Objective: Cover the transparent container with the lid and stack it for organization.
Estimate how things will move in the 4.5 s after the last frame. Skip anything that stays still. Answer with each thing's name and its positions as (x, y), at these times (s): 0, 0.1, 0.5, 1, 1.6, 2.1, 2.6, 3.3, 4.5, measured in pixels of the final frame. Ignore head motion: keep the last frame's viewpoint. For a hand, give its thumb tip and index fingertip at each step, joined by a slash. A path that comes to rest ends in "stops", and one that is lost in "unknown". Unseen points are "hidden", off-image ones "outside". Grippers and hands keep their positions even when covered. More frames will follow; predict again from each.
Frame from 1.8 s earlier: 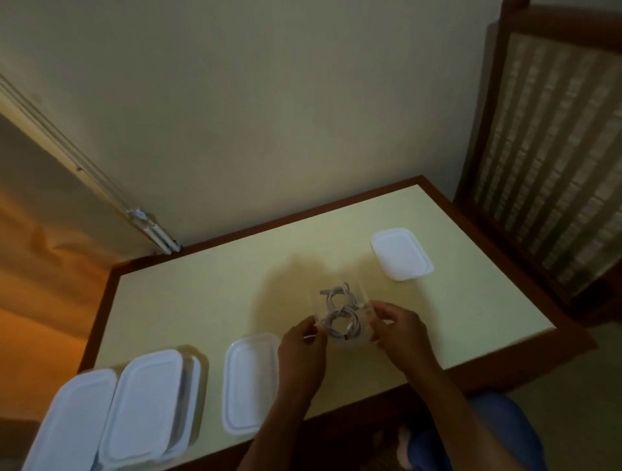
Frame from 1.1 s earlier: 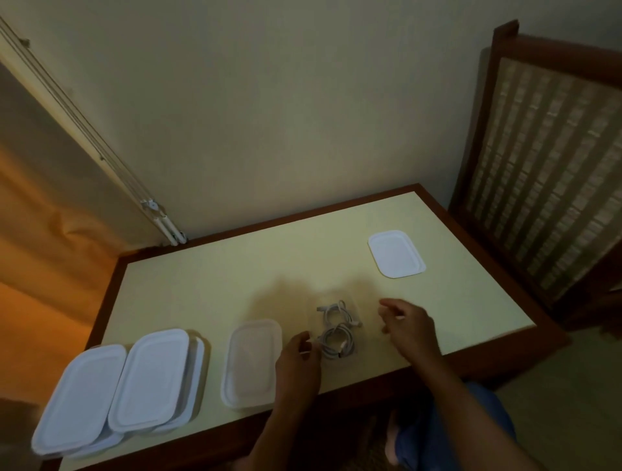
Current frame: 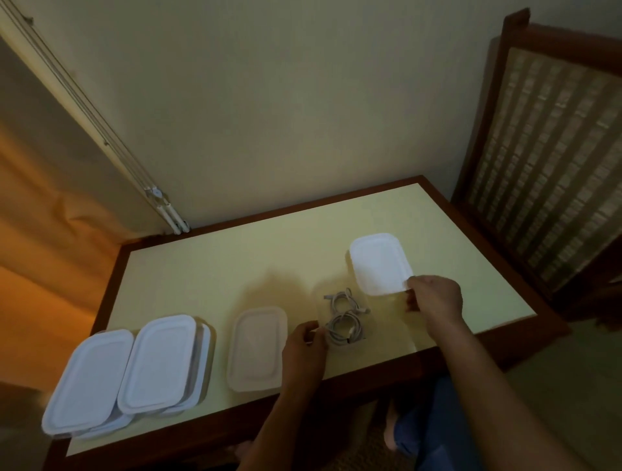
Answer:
transparent container with coiled cables: (343, 316) (342, 318) (344, 319) (344, 317) (341, 327) (302, 327) (250, 352) (289, 339) (394, 267)
white plastic lid: (380, 263) (364, 280) (343, 309) (344, 311) (339, 321) (300, 317) (248, 343) (288, 330) (393, 254)
plastic container with white lid: (258, 350) (258, 350) (258, 350) (258, 350) (258, 350) (258, 350) (258, 350) (300, 363) (394, 289)
left hand: (319, 325)/(318, 321) (316, 321)/(318, 320) (320, 321)/(315, 314) (317, 331)/(321, 325) (308, 343)/(314, 348) (262, 327)/(272, 320) (208, 355)/(216, 347) (256, 351)/(266, 341) (372, 273)/(374, 259)
right hand: (408, 285)/(406, 291) (398, 304)/(395, 309) (371, 323)/(377, 325) (371, 311)/(372, 317) (369, 327)/(369, 331) (335, 327)/(332, 329) (279, 349)/(279, 350) (320, 330)/(318, 324) (421, 265)/(418, 263)

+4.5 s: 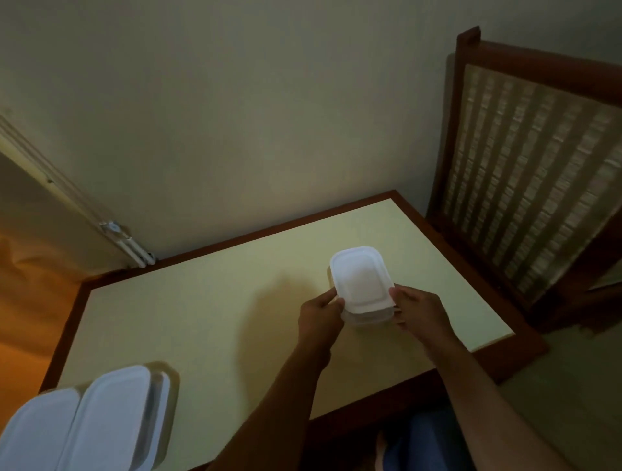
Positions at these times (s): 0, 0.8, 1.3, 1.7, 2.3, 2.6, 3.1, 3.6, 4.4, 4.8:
transparent container with coiled cables: (364, 293) (380, 201) stops
white plastic lid: (363, 280) (379, 191) stops
plastic container with white lid: (368, 315) (383, 216) stops
stack of two white-lidded containers: (117, 421) (117, 421) (117, 421) (117, 421) (117, 421) (123, 415) (148, 406) (221, 387) (324, 350) (330, 305)
left hand: (341, 302)/(343, 286) (367, 209)/(366, 206) (359, 200)/(355, 202) (308, 278)/(315, 271) (84, 446)/(86, 421) outside/(83, 445) (106, 460)/(110, 427) (179, 425)/(184, 399) (303, 372)/(299, 345) (312, 320)/(305, 302)
right hand: (392, 290)/(390, 286) (400, 195)/(399, 200) (414, 186)/(413, 195) (361, 269)/(361, 264) (165, 409)/(183, 383) (110, 439)/(150, 403) (139, 437)/(164, 406) (231, 408)/(230, 384) (358, 363)/(350, 343) (358, 314)/(355, 301)

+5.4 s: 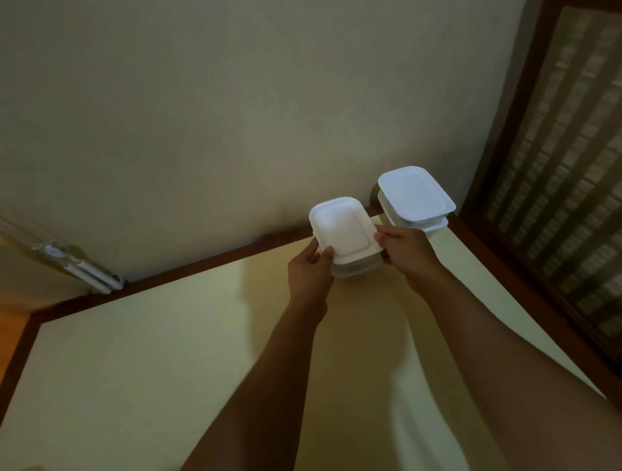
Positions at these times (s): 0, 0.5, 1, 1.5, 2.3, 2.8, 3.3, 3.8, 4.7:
stack of two white-lidded containers: (346, 234) (345, 217) stops
stack of two white-lidded containers: outside outside outside outside outside outside outside (295, 438) (276, 246)
left hand: (332, 251)/(321, 239) (332, 230)/(322, 220) (310, 255)/(301, 242) (132, 404)/(141, 370) outside outside outside outside/(237, 456) (250, 257)/(246, 241)
right hand: (376, 235)/(371, 225) (374, 216)/(370, 210) (368, 237)/(362, 238) (193, 436)/(216, 382) outside outside outside (332, 465)/(316, 436) (298, 238)/(297, 239)

